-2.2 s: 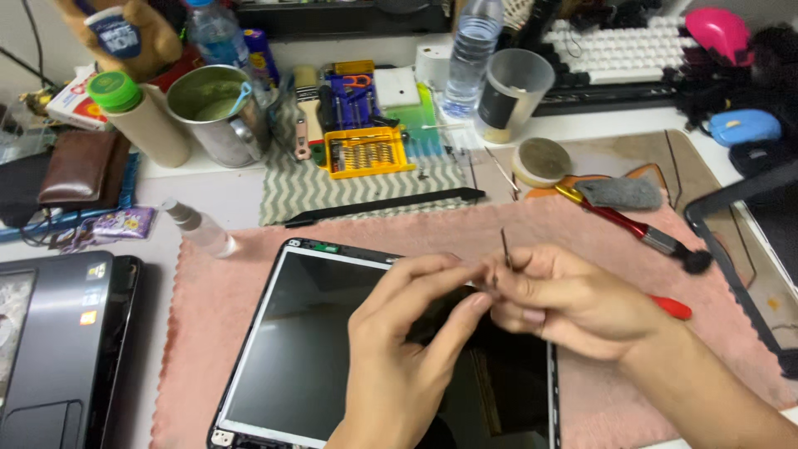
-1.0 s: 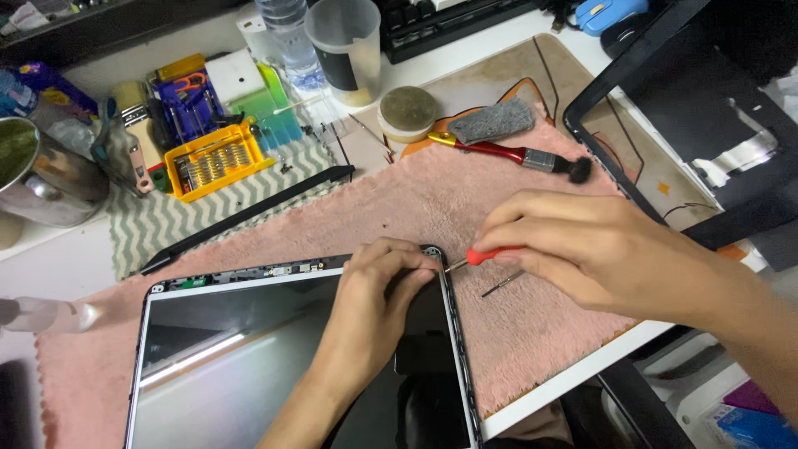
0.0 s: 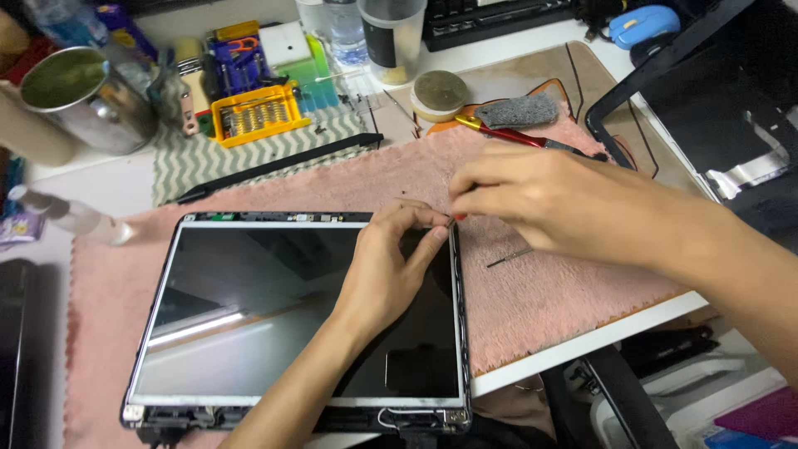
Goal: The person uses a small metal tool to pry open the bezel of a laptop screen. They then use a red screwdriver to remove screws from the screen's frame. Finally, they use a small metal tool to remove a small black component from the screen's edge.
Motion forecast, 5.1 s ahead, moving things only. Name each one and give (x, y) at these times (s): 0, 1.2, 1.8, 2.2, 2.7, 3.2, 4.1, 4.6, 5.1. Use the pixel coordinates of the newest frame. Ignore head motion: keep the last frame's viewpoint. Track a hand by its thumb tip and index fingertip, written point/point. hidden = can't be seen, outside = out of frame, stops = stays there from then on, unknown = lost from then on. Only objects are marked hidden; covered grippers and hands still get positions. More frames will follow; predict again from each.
red-handled screwdriver: (460, 216) (416, 216) (426, 202) (425, 198) (431, 184) (440, 176) stops
left hand: (444, 230)/(447, 228) (428, 234)/(439, 223) (429, 232)/(427, 221) (432, 231)/(431, 221) (433, 229)/(432, 221) (434, 227)/(434, 219) (307, 146)/(303, 143) (310, 130)/(306, 125) (312, 132)/(310, 129)
right hand: (505, 211)/(458, 211) (460, 203)/(451, 212) (442, 197)/(438, 173) (438, 206)/(437, 165) (451, 173)/(446, 156) (463, 169)/(455, 156) (452, 171)/(448, 161) (452, 175)/(445, 159) (447, 180)/(445, 161)

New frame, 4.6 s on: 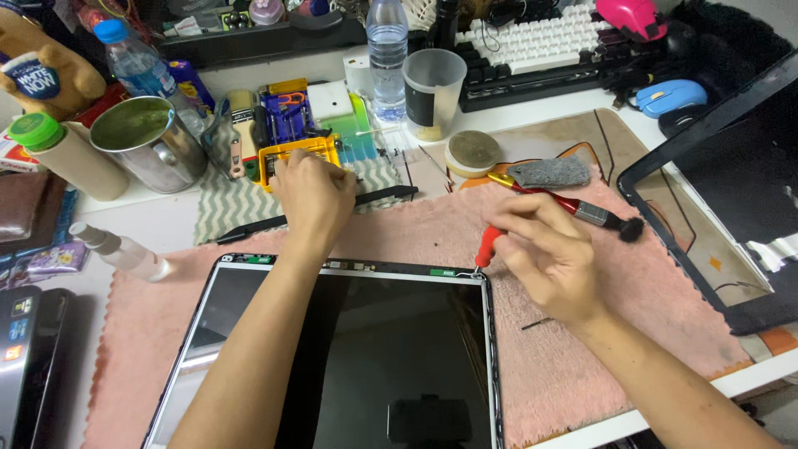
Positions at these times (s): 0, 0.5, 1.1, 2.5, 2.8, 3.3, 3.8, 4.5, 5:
red-handled screwdriver: (489, 244) (493, 246) (482, 245) (489, 259) (489, 256) (490, 258) (490, 260) (555, 436) outside
left hand: (346, 181)/(343, 176) (347, 183)/(346, 180) (338, 221)/(350, 221) (419, 401)/(423, 414) (434, 400)/(439, 410) (428, 400)/(432, 406) (425, 400)/(432, 406) outside outside
right hand: (490, 238)/(485, 222) (485, 242)/(485, 224) (485, 232)/(482, 222) (503, 248)/(495, 225) (500, 247)/(493, 228) (487, 247)/(494, 230) (486, 249)/(493, 232) (557, 444)/(547, 388) outside

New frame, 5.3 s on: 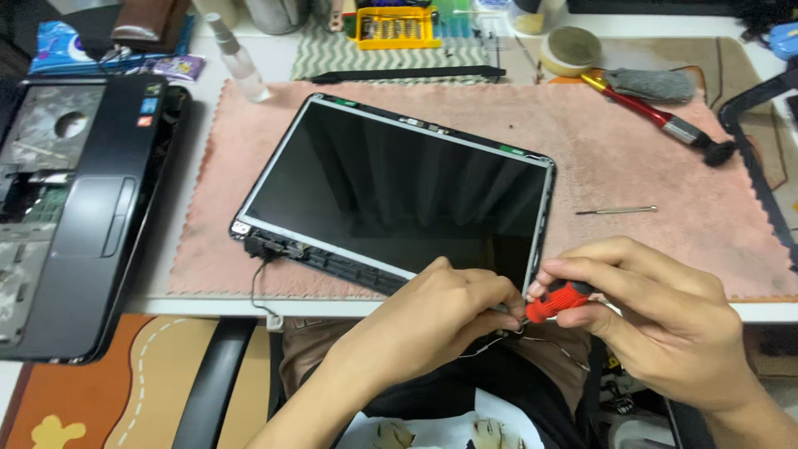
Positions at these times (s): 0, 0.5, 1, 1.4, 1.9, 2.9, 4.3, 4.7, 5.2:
red-handled screwdriver: (557, 301) (534, 299) (530, 307) (528, 307) (534, 315) stops
left hand: (516, 322)/(506, 321) (506, 321)/(508, 315) (503, 325)/(497, 317) (501, 320)/(510, 313) (455, 212)/(483, 204) (464, 218)/(457, 216) (468, 223)/(458, 220) stops
right hand: (562, 303)/(551, 260) (532, 310)/(527, 269) (526, 316)/(522, 278) (520, 319)/(540, 288) (533, 331)/(557, 309) (534, 327)/(547, 312) (543, 321)/(552, 304) (553, 320)/(549, 302) (534, 327)/(548, 306)

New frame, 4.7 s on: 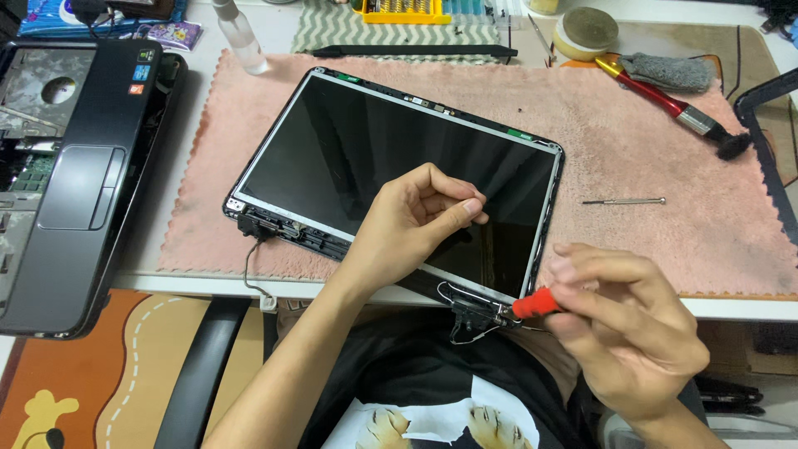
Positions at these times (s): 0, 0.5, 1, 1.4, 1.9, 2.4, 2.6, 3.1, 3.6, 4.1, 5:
left hand: (476, 208)/(467, 203) (477, 209)/(468, 204) (478, 209)/(468, 204) (478, 208)/(467, 205) (477, 208)/(467, 205) (481, 212)/(477, 206) (480, 213)/(475, 207) (483, 212)/(491, 200) (482, 204)/(496, 187) (480, 198)/(484, 202) (481, 199)/(496, 193)
right hand: (564, 311)/(561, 292) (544, 318)/(560, 297) (546, 316)/(557, 292) (550, 316)/(553, 294) (541, 317)/(554, 298) (561, 303)/(551, 280) (551, 315)/(552, 291) (550, 315)/(545, 285) (542, 321)/(553, 290) (547, 319)/(543, 296) (545, 323)/(547, 294)

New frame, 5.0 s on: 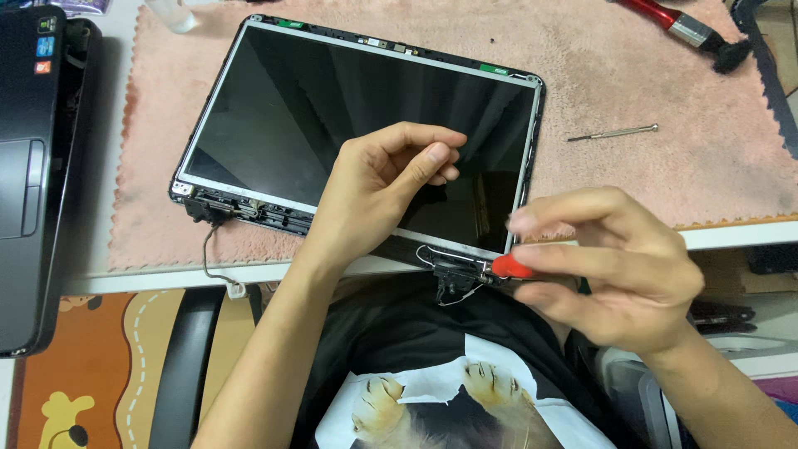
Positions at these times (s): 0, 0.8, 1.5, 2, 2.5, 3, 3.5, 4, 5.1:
red-handled screwdriver: (512, 266) (607, 219) (560, 235) (542, 249) (531, 264) (538, 257) (529, 272) (533, 265) (530, 271)
left hand: (447, 150)/(463, 142) (518, 269)/(503, 249) (519, 276)/(520, 268) (466, 246)/(512, 265) (476, 253)/(509, 269) stops
right hand: (526, 283)/(526, 251) (607, 235)/(645, 174) (551, 250)/(579, 204) (532, 259)/(556, 223) (518, 278)/(538, 242) (560, 261)/(565, 252) (527, 298)/(543, 276) (554, 277)/(550, 257) (522, 299)/(538, 278)

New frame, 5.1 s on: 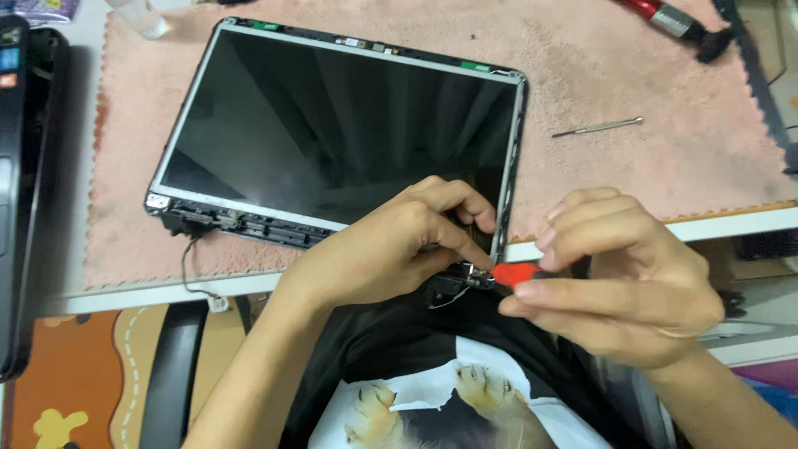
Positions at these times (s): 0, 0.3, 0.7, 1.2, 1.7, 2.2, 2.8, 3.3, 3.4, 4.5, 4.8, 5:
red-handled screwdriver: (515, 274) (515, 271) (519, 273) (504, 271) (513, 265) (524, 269) (515, 279) (513, 264) (515, 269) (522, 255) (525, 261) (527, 262)
left hand: (464, 256)/(497, 271) (464, 258)/(498, 273) (462, 258)/(496, 272) (462, 259)/(499, 272) (468, 261)/(498, 271) (465, 256)/(500, 274) (467, 256)/(498, 272) (471, 258)/(480, 265) stops
right hand: (508, 303)/(523, 282) (511, 286)/(526, 268) (514, 315)/(525, 259) (514, 295)/(514, 270) (530, 283)/(520, 245) (513, 304)/(530, 265) (513, 302)/(532, 277) (536, 281)/(533, 250) (520, 280)/(540, 259) (544, 261)/(544, 239) (546, 270)/(549, 246) (526, 288)/(558, 262)

